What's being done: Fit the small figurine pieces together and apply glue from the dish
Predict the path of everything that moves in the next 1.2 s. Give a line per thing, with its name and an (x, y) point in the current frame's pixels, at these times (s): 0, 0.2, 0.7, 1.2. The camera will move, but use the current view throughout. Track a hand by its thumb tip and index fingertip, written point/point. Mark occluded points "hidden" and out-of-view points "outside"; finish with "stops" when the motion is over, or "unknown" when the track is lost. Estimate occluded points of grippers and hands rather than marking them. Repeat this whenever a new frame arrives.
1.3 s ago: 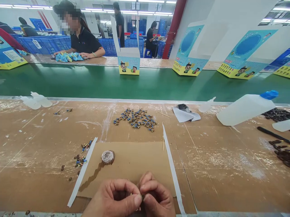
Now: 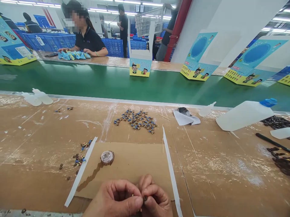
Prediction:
small blue figurine body: (140, 209) (140, 209) (139, 210) (134, 206)
left hand: (145, 198)/(141, 202) (145, 198)/(141, 203) (143, 198)/(140, 203) (141, 192)/(136, 199)
right hand: (149, 202)/(144, 195) (149, 204)/(144, 196) (148, 202)/(143, 196) (146, 196)/(138, 192)

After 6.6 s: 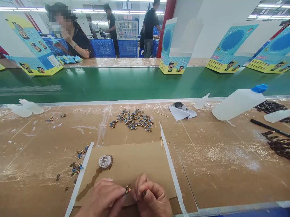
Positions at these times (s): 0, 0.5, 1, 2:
tiny brown figurine cap piece: (144, 193) (141, 195) (128, 179) (125, 180)
right hand: (147, 195)/(139, 191) (144, 197)/(137, 191) (132, 178)/(126, 177) (127, 180)/(121, 179)

